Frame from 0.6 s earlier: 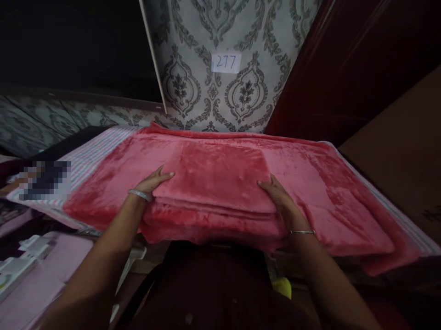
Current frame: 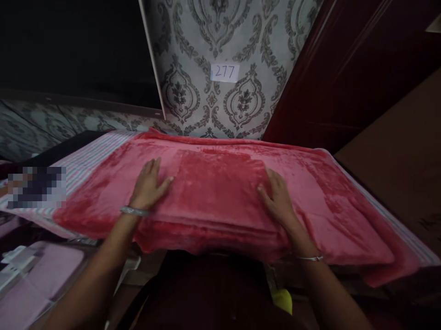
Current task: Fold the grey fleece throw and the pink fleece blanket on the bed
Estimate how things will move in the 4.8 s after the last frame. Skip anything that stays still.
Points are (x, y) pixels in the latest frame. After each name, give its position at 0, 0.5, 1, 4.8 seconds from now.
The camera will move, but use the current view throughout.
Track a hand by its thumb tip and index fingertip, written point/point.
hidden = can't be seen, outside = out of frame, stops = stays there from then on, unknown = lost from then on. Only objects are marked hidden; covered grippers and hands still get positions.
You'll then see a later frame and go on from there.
folded pink fleece blanket: (214, 188) (214, 188) (214, 188) (239, 192)
left hand: (175, 178)/(163, 160) (200, 201)/(195, 182) (215, 233)/(220, 211) (194, 183)/(187, 169)
right hand: (256, 188)/(262, 170) (231, 199)/(233, 183) (200, 191)/(194, 178) (296, 217)/(304, 203)

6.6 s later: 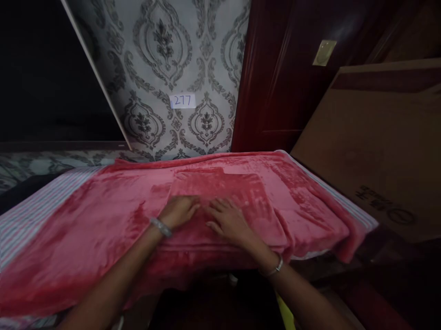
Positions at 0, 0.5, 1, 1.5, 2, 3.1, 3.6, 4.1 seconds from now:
left hand: (202, 204)/(206, 198) (211, 191)/(214, 182) (234, 188)/(239, 178) (239, 191)/(245, 181) (260, 196)/(264, 185) (199, 187)/(202, 176) (195, 187)/(193, 174) (165, 214)/(167, 204)
right hand: (207, 224)/(202, 210) (192, 239)/(187, 219) (220, 227)/(215, 210) (221, 231)/(218, 212) (242, 225)/(240, 209) (183, 239)/(178, 220) (194, 248)/(187, 227) (258, 283)/(250, 273)

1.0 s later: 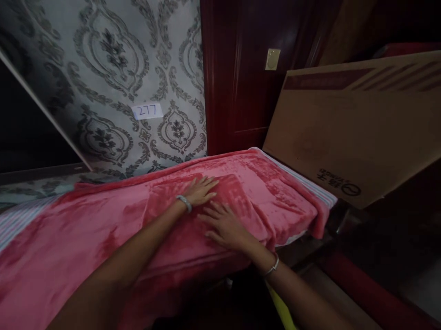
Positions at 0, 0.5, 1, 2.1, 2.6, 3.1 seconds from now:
left hand: (213, 195)/(217, 183) (219, 197)/(223, 185) (239, 197)/(242, 186) (178, 201)/(179, 188) (173, 202)/(169, 188) (138, 241)/(141, 227)
right hand: (202, 240)/(195, 222) (204, 243)/(199, 223) (225, 232)/(221, 215) (163, 264)/(155, 243) (178, 270)/(167, 249) (247, 289)/(239, 280)

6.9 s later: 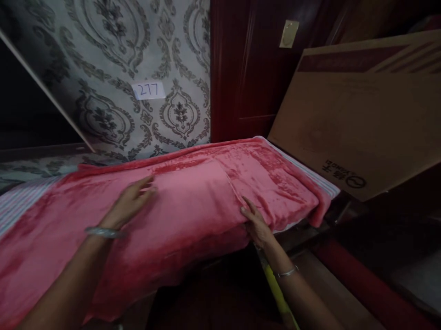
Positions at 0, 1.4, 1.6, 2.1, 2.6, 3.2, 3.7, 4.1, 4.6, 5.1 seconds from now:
folded pink fleece blanket: (189, 204) (185, 204) (185, 205) (183, 205) (184, 210) stops
left hand: (176, 188)/(177, 178) (224, 171)/(224, 161) (222, 179)/(223, 167) (219, 194)/(223, 179) (219, 192)/(221, 176) (157, 237)/(155, 215) (156, 234)/(154, 214) (173, 228)/(168, 209) (169, 227)/(167, 208) (153, 204)/(149, 194)
right hand: (240, 207)/(240, 197) (242, 206)/(243, 200) (246, 206)/(243, 208) (231, 216)/(237, 206) (241, 208)/(244, 200) (235, 207)/(232, 195) (228, 203)/(222, 196) (188, 218)/(180, 203) (215, 188)/(214, 176) (160, 202)/(154, 189)

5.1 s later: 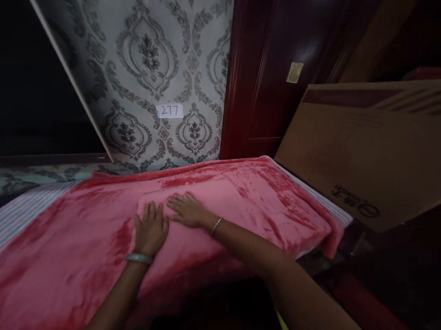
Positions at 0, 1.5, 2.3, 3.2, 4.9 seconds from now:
left hand: (164, 217)/(160, 206) (164, 218)/(161, 207) (166, 217)/(161, 205) (162, 220)/(162, 208) (131, 284)/(149, 257)
right hand: (171, 215)/(166, 202) (226, 179)/(229, 181) (210, 185)/(212, 188) (258, 236)/(260, 233) (260, 244)/(244, 225)

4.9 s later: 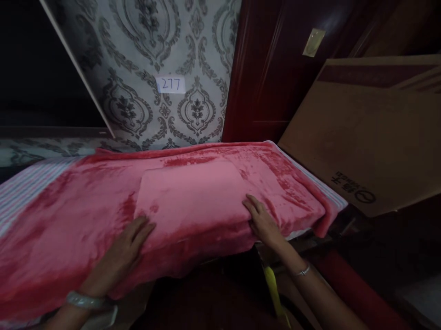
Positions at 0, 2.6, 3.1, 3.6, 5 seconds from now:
folded pink fleece blanket: (192, 200) (186, 206) (181, 206) (183, 205) (189, 206)
left hand: (135, 247)/(151, 226) (140, 168)/(140, 167) unknown
right hand: (253, 220)/(240, 203) (228, 165)/(227, 167) (230, 169)/(232, 174) (235, 182)/(238, 188) (213, 169)/(215, 166)

